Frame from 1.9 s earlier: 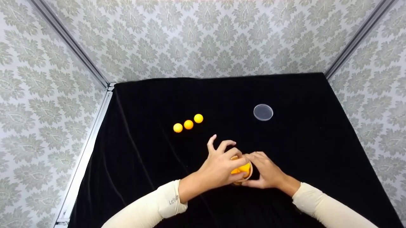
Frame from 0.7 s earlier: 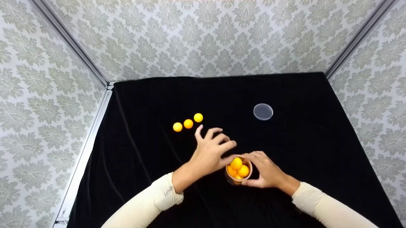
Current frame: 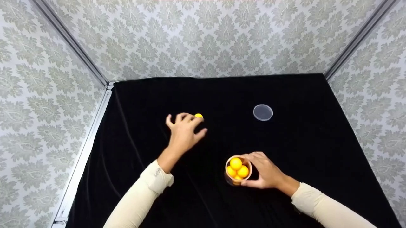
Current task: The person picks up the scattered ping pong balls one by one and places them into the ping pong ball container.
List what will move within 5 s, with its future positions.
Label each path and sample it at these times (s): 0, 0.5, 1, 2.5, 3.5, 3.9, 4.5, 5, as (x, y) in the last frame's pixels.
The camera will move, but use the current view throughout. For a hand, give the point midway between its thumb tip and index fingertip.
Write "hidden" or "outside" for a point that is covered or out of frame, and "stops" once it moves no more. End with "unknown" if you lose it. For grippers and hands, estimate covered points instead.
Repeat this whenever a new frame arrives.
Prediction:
orange ping pong ball: (177, 127) (177, 127) (177, 126) (190, 122) (229, 147) (239, 162) (240, 166) (235, 166)
left hand: (200, 123) (180, 119) (178, 122) (189, 120) (229, 146) (238, 160) (240, 164) (239, 164)

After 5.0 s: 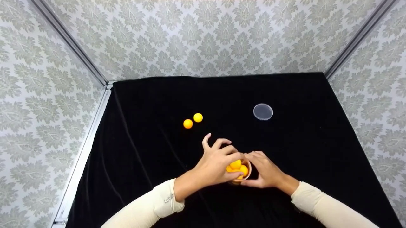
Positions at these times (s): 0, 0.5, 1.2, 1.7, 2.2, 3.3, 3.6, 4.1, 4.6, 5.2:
orange ping pong ball: (235, 166) (236, 175) stops
darker orange ping pong ball: (188, 124) (188, 124) (188, 124) (188, 124) (188, 124) (188, 124) (189, 123) (192, 121) (208, 123) (231, 142)
left hand: (239, 164) (234, 153) (218, 131) (203, 121) (191, 119) (187, 121) (187, 121) (192, 119) (207, 121) (230, 140)

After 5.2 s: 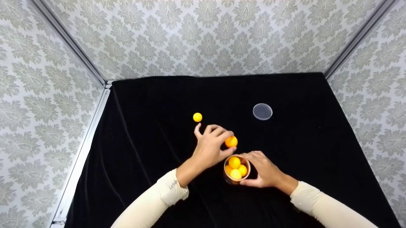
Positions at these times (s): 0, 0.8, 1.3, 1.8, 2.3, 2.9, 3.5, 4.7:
darker orange ping pong ball: (231, 142) (242, 163) (242, 162) (242, 162) (242, 162) (243, 166) stops
left hand: (230, 139) (241, 161) (241, 161) (241, 160) (241, 161) (237, 154) (224, 130) (195, 114)

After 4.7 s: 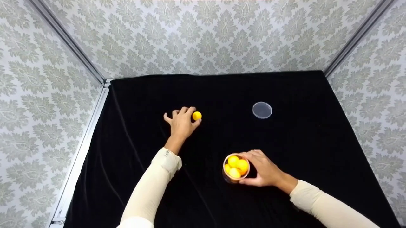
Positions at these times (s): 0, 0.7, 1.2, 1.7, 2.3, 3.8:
yellow-orange ping pong ball: (197, 116) (197, 116) (197, 116) (200, 115) (213, 122) (230, 163)
left hand: (195, 113) (195, 114) (194, 115) (197, 114) (210, 121) (228, 163)

